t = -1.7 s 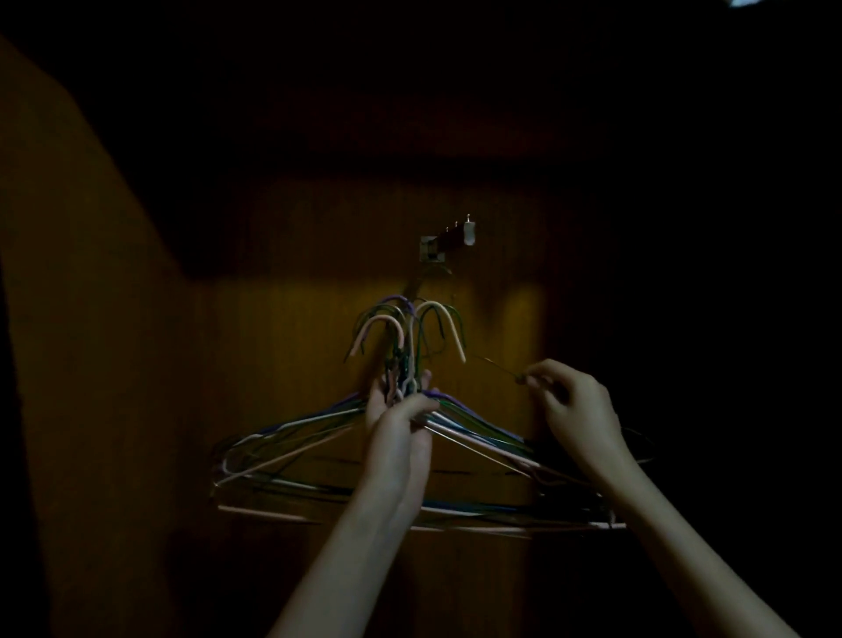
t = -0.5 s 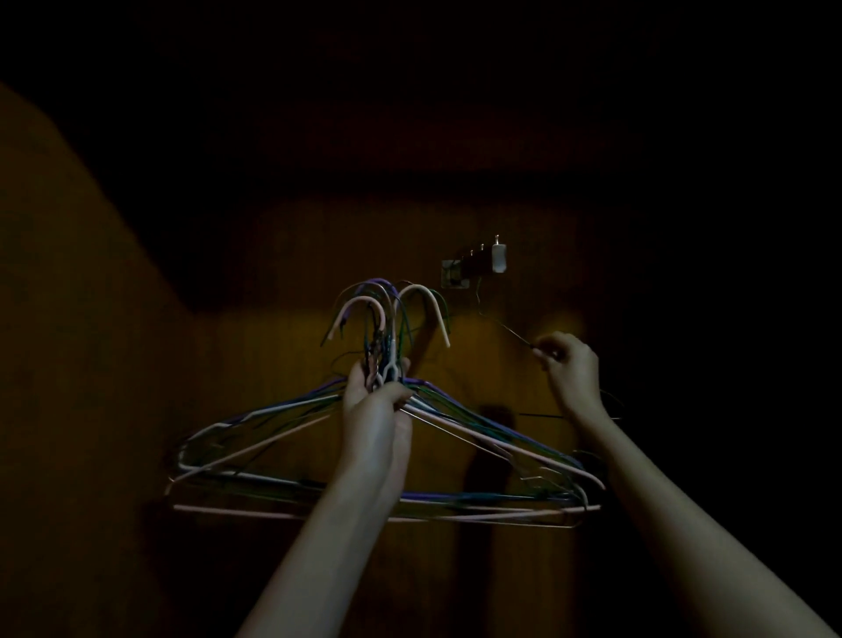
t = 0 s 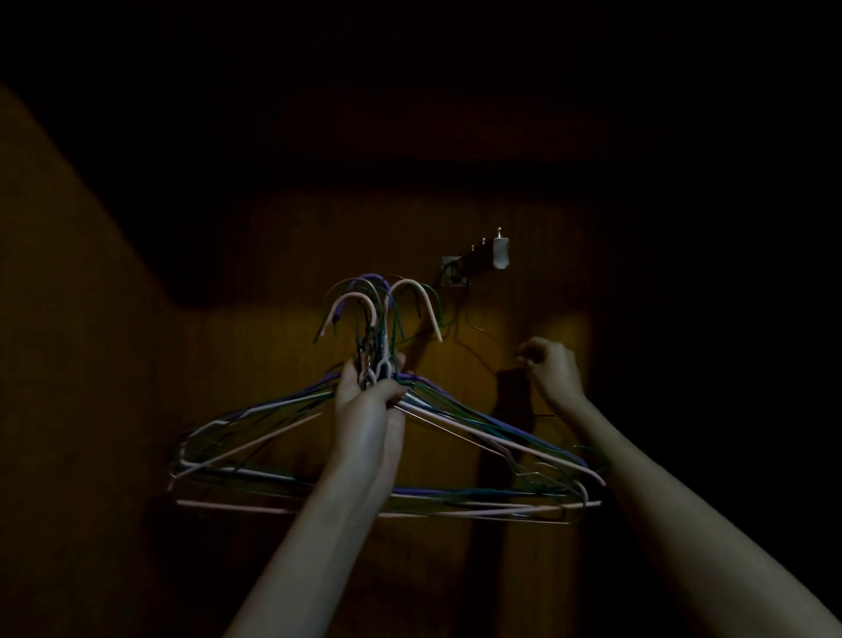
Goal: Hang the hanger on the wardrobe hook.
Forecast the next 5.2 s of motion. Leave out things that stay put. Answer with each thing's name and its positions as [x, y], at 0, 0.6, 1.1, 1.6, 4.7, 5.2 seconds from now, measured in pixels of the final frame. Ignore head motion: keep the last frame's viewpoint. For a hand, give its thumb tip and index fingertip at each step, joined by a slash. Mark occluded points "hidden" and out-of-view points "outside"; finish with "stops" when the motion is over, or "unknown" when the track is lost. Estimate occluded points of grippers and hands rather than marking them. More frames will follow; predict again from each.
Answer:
bunch of wire hangers: [382, 428] [380, 467] [380, 513] [367, 509] [346, 490] [337, 477]
green wire hanger: [471, 366] [451, 365] stops
purple wire hanger: [389, 410] [394, 446] [410, 477] [440, 471] [490, 354] [467, 358]
left hand: [403, 388]/[389, 353] [407, 429]/[381, 381] [410, 466]/[377, 409] [391, 460]/[376, 409] [381, 406]/[338, 358] unknown

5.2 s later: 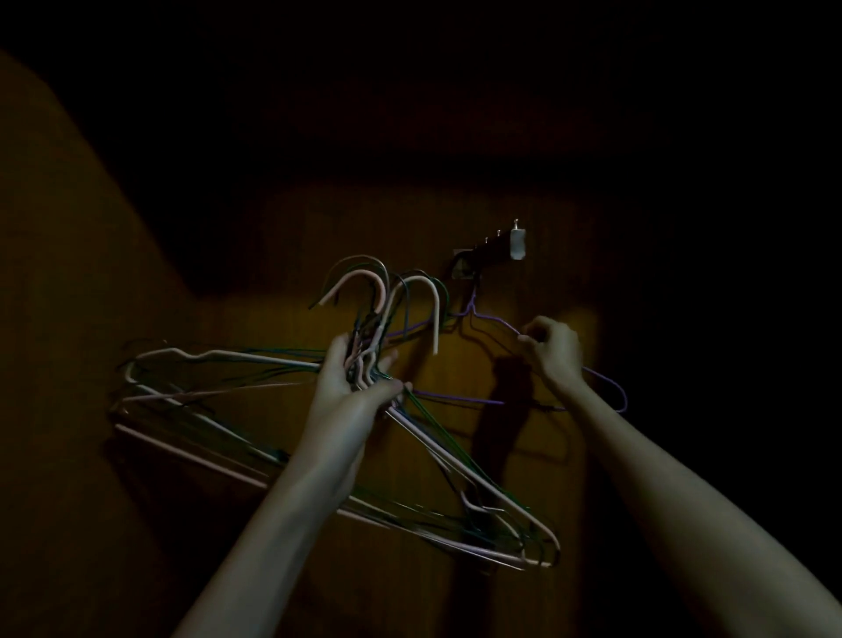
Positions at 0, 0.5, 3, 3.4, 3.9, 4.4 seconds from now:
bunch of wire hangers: [354, 461] [346, 450] outside outside [361, 607] [398, 515]
purple wire hanger: [481, 350] [461, 354] stops
green wire hanger: hidden hidden outside outside [431, 541] [482, 410]

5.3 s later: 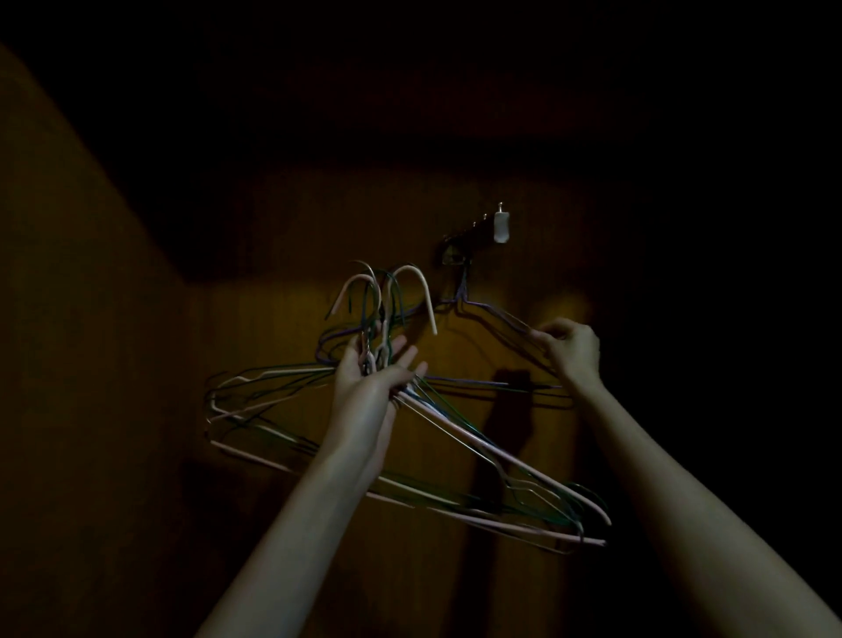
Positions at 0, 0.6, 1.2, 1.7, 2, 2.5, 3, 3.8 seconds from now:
bunch of wire hangers: [391, 424] [383, 439] [363, 486] [351, 499] [361, 471] [371, 450] [380, 429] [390, 392]
green wire hanger: hidden hidden [384, 480] [423, 452] [439, 435] [497, 383] [486, 343] [464, 342]
left hand: [408, 377]/[377, 322] [402, 393]/[362, 344] [395, 413]/[370, 371] [372, 426]/[345, 379] [380, 400]/[361, 359] [381, 379]/[375, 344] [394, 354]/[369, 324] [426, 367]/[380, 304]
right hand: [531, 329]/[531, 329] [521, 359]/[522, 342] [416, 436]/[405, 442] [479, 410]/[469, 419] [522, 442]/[525, 438] [601, 393]/[596, 388] [569, 342]/[566, 338] [520, 344]/[519, 340]

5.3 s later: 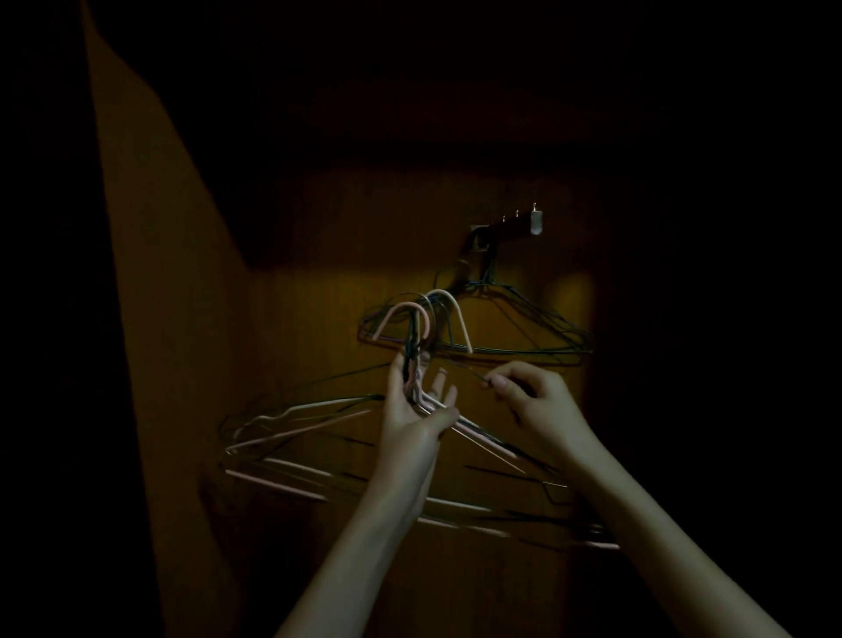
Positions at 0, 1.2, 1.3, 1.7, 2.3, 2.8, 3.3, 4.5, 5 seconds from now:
bunch of wire hangers: [414, 445] [419, 525] [416, 531] [428, 529] [452, 484] [460, 422] [447, 384] [450, 368] [445, 393]
green wire hanger: [434, 421] [516, 481] [508, 485] [512, 470] [490, 455] [506, 404] [514, 326] hidden [482, 319]
left hand: [453, 414]/[408, 342] [464, 491]/[425, 396] [466, 494]/[428, 399] [469, 493]/[427, 402] [495, 452]/[452, 381] [494, 393]/[457, 331] [477, 354]/[452, 302] [477, 339]/[461, 296] unknown
right hand: [492, 374]/[480, 382] [518, 443]/[510, 427] [510, 455]/[508, 439] [499, 412]/[499, 417] [511, 415]/[513, 409] [593, 396]/[587, 392] [589, 328]/[586, 324] unknown

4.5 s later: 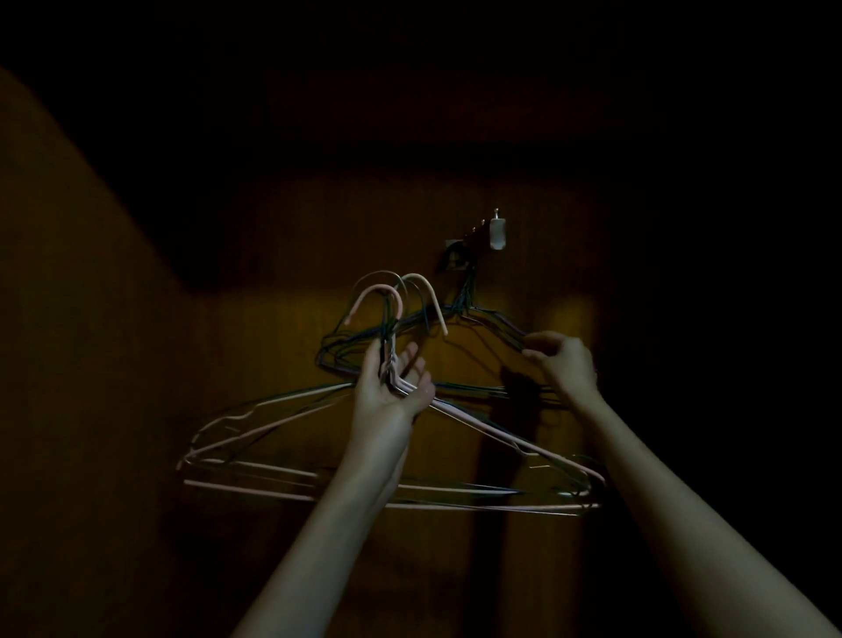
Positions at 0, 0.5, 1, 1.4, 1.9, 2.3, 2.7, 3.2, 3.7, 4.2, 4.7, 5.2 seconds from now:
bunch of wire hangers: [392, 424] [380, 459] [367, 498] [372, 523] [354, 570] [329, 621] outside outside [350, 568] [378, 481] [387, 434] [383, 429]
pale pink notched hanger: hidden hidden [406, 452] [452, 475] [486, 522] [436, 573] [493, 551] [424, 564] [428, 489] [503, 362] [472, 342] [460, 348]

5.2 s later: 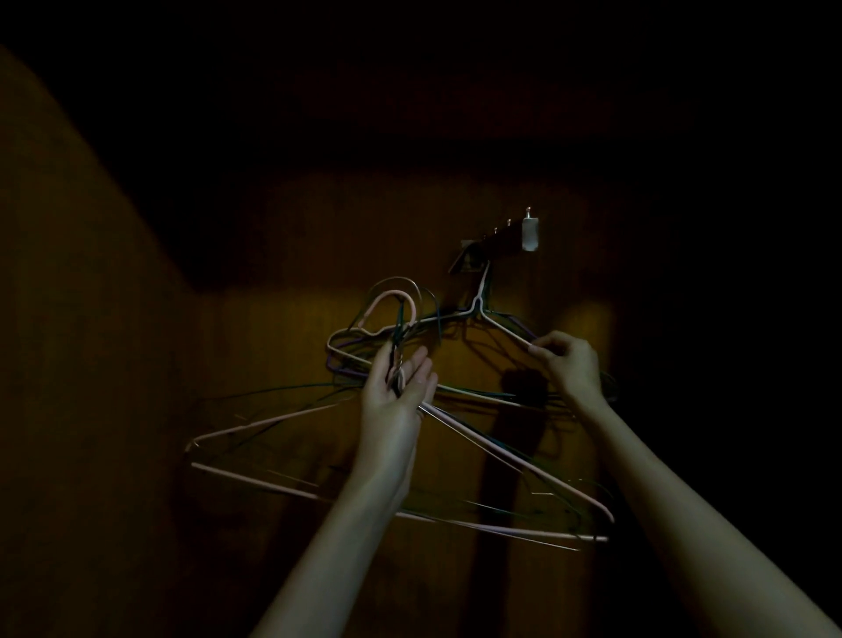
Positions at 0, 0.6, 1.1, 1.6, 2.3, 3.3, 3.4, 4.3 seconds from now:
bunch of wire hangers: [399, 438] [384, 466] [357, 499] [320, 543] [328, 518] [382, 452] [386, 449] [395, 453]
green wire hanger: hidden hidden [374, 505] [370, 505] [413, 472] [505, 362] [497, 358] [475, 362]
left hand: [422, 375]/[395, 333] [414, 401]/[388, 356] unknown
right hand: [532, 345]/[529, 344] [494, 380]/[481, 374] [417, 462]/[403, 457] [428, 450]/[415, 454] [539, 491]/[527, 477] [604, 364]/[596, 352] [587, 356]/[580, 345] [530, 367]/[534, 344]

